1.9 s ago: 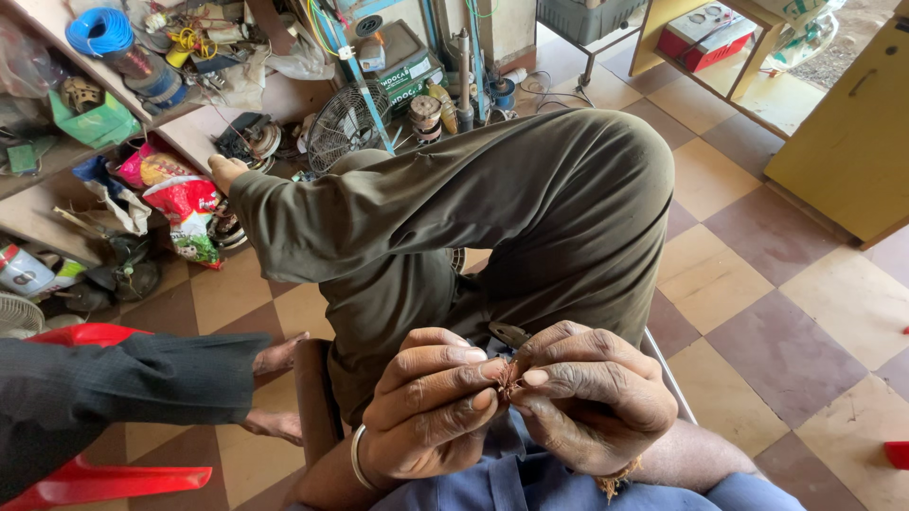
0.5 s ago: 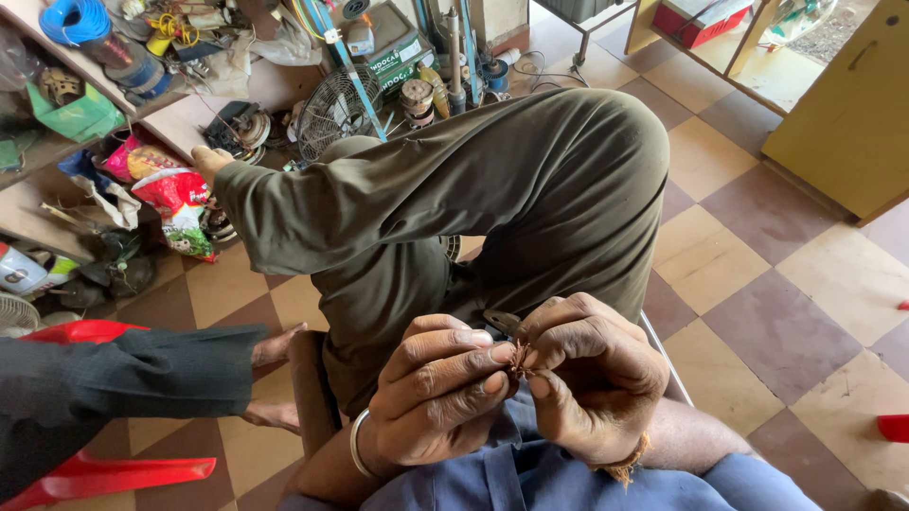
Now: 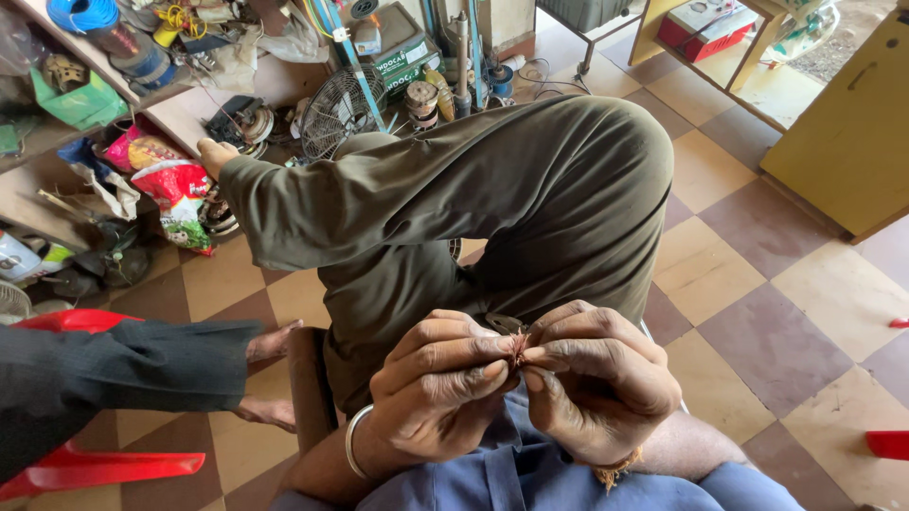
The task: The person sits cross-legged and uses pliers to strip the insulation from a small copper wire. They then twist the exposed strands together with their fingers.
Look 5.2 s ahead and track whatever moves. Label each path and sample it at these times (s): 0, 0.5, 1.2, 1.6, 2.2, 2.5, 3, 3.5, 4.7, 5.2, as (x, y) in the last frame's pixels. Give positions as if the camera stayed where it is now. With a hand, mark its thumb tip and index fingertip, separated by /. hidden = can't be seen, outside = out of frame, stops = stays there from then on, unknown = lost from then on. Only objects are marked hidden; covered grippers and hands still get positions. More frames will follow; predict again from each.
small bundle of copper wire: (517, 351) (510, 349) (503, 376) (507, 364) (490, 367) (487, 374) (501, 370) (499, 373) (496, 358) (503, 353)
left hand: (514, 375)/(505, 364) (505, 376)/(492, 358) (490, 392)/(478, 365) (488, 384)/(489, 376) (466, 380)/(464, 378) (486, 409)/(475, 397) (507, 408)/(497, 393) (495, 391)/(472, 385) (491, 397)/(470, 378) (485, 377)/(472, 372)
right hand: (527, 363)/(539, 349) (522, 361)/(539, 336) (504, 396)/(519, 379) (503, 390)/(518, 372) (492, 386)/(518, 375) (489, 383)/(515, 365) (503, 383)/(532, 372) (534, 371)/(537, 345) (504, 374)/(519, 347) (505, 369)/(526, 343)

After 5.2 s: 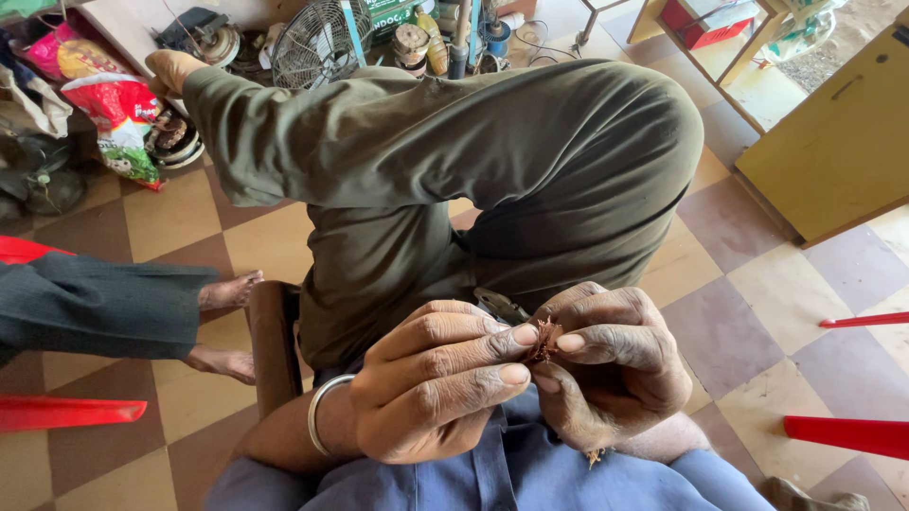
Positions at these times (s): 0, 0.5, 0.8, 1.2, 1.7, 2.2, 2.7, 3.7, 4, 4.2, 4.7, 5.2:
small bundle of copper wire: (545, 341) (534, 336) (532, 329) (491, 317) (471, 326) (481, 330) (475, 342) (463, 379) (465, 379) (475, 383) (436, 382) (433, 363)
left hand: (519, 366)/(514, 362) (501, 348)/(497, 341) (504, 353)/(481, 325) (439, 344)/(440, 309) (434, 340)/(432, 325) (437, 347)/(439, 327) (443, 400)/(430, 338) (438, 418)/(398, 381) (431, 414)/(393, 383) (423, 391)/(401, 391) (397, 402)/(388, 385) (426, 447)/(400, 393)
right hand: (539, 358)/(576, 331) (526, 354)/(552, 343) (532, 345)/(546, 331) (479, 347)/(496, 346) (464, 357)/(472, 352) (483, 365)/(490, 357) (482, 381)/(495, 382) (509, 420)/(528, 409) (516, 419)/(530, 403) (522, 423)/(540, 408) (489, 439)/(511, 422) (467, 429)/(501, 420)

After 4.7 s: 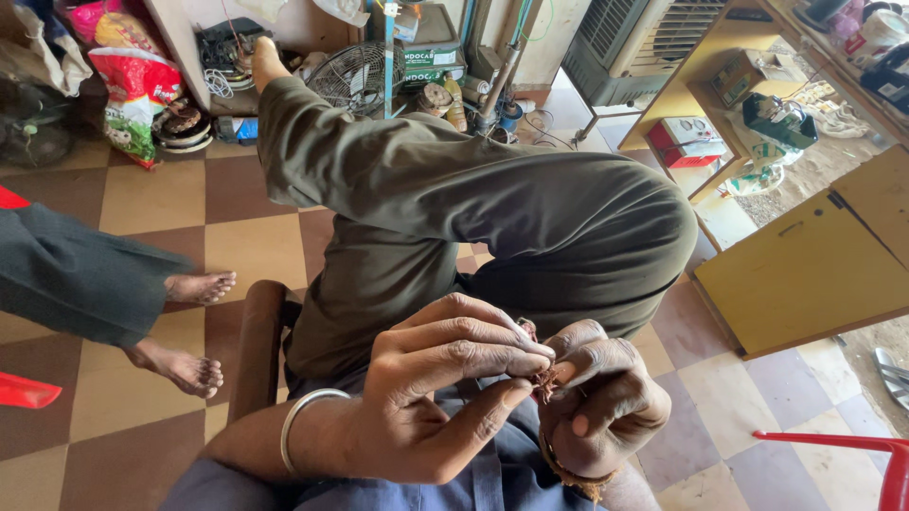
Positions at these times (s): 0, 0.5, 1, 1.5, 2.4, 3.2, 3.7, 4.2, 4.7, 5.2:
small bundle of copper wire: (541, 375) (544, 358) (541, 352) (546, 360) (544, 364) (523, 413) (550, 368) (548, 365) (532, 367) (535, 376)
left hand: (520, 381)/(534, 361) (544, 418)/(545, 368) (534, 374)/(537, 371) (536, 357)/(538, 344) (539, 351)/(547, 348) (542, 411)/(544, 399) (538, 349)/(539, 331) (539, 343)/(541, 337) (525, 346)/(535, 354) (538, 356)/(540, 355)
right hand: (574, 429)/(578, 425) (559, 417)/(573, 420) (551, 402)/(574, 415) (523, 383)/(548, 347) (546, 379)/(542, 357) (547, 418)/(538, 403) (525, 388)/(558, 327) (544, 351)/(554, 338) (533, 356)/(540, 345) (534, 357)/(535, 349)

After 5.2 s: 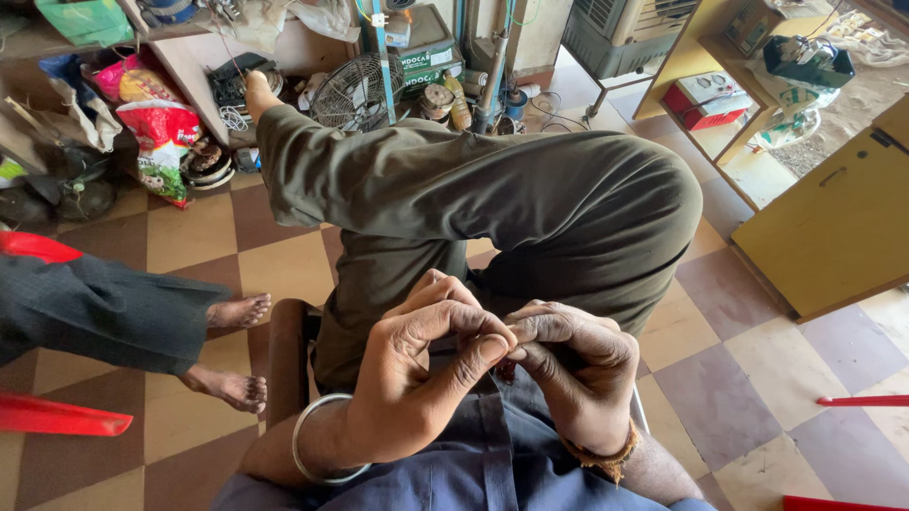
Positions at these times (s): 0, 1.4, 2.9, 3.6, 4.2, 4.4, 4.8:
small bundle of copper wire: (506, 365) (532, 362) (540, 353) (529, 346) (532, 345) (529, 358) (529, 359)
left hand: (502, 345)/(506, 344) (537, 355)/(532, 330) (535, 349)/(533, 326) (528, 338)/(526, 318) (527, 350)/(524, 324) stops
right hand: (507, 346)/(506, 338) (547, 351)/(547, 339) (563, 338)/(568, 325) (541, 343)/(564, 340) (535, 355)/(554, 331) (543, 343)/(561, 326) (551, 334)/(575, 326)

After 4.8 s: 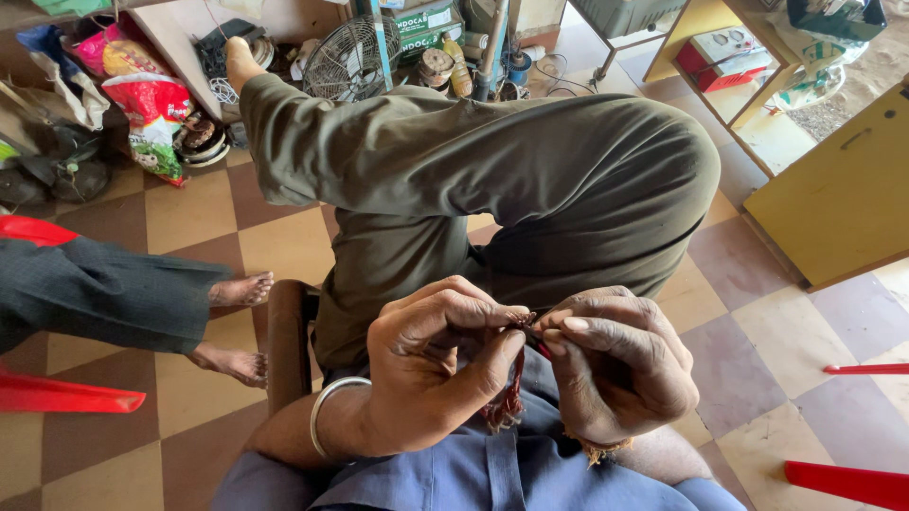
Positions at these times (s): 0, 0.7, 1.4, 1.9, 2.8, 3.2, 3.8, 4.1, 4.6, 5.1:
small bundle of copper wire: (521, 355) (519, 354) (523, 343) (546, 343) (550, 350) (545, 345) (524, 340) (523, 339) (519, 333) (533, 344)
left hand: (515, 337)/(517, 322) (514, 334)/(514, 325) (522, 335)/(513, 317) (535, 342)/(534, 321) (545, 347)/(541, 328) (535, 341)/(530, 316) (516, 338)/(507, 310) (515, 336)/(502, 308) (513, 333)/(499, 306) (527, 333)/(517, 311)
right hand: (547, 325)/(573, 318) (541, 329)/(558, 319) (546, 345)/(549, 327) (580, 365)/(561, 335) (569, 348)/(570, 337) (563, 338)/(564, 338) (554, 344)/(560, 325) (544, 340)/(553, 320) (518, 358)/(530, 336) (549, 345)/(566, 322)

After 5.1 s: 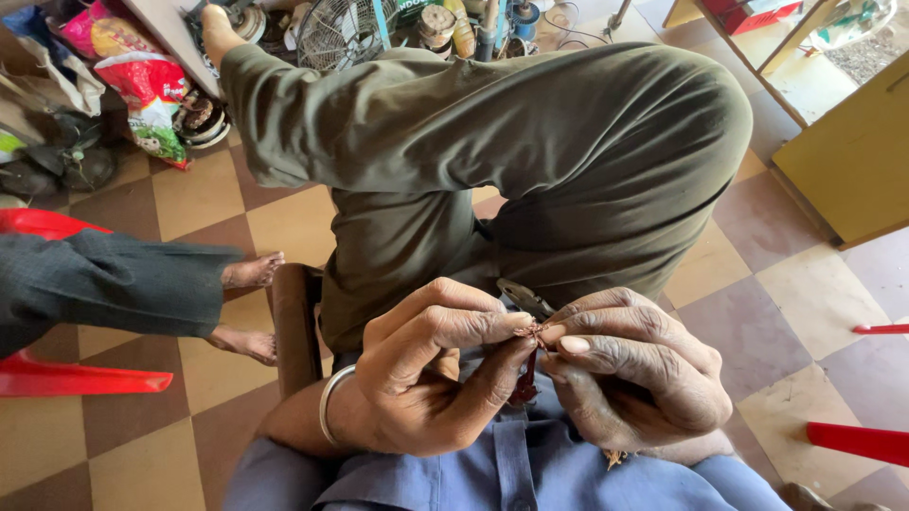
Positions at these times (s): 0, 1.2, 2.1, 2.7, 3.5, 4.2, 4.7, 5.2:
small bundle of copper wire: (533, 355) (547, 341) (564, 336) (537, 334) (542, 339) (554, 336) (546, 355) (543, 358)
left hand: (526, 341)/(511, 319) (544, 344)/(540, 316) (550, 340)/(553, 316) (532, 327)/(532, 309) (533, 335)/(528, 314) (546, 335)/(542, 314) (545, 335)/(545, 319) (538, 335)/(538, 309)
right hand: (552, 352)/(571, 330) (589, 355)/(592, 326) (602, 323)/(590, 300) (543, 342)/(574, 334) (553, 334)/(581, 324) (569, 323)/(589, 312) (558, 331)/(585, 319) (562, 350)/(584, 290)

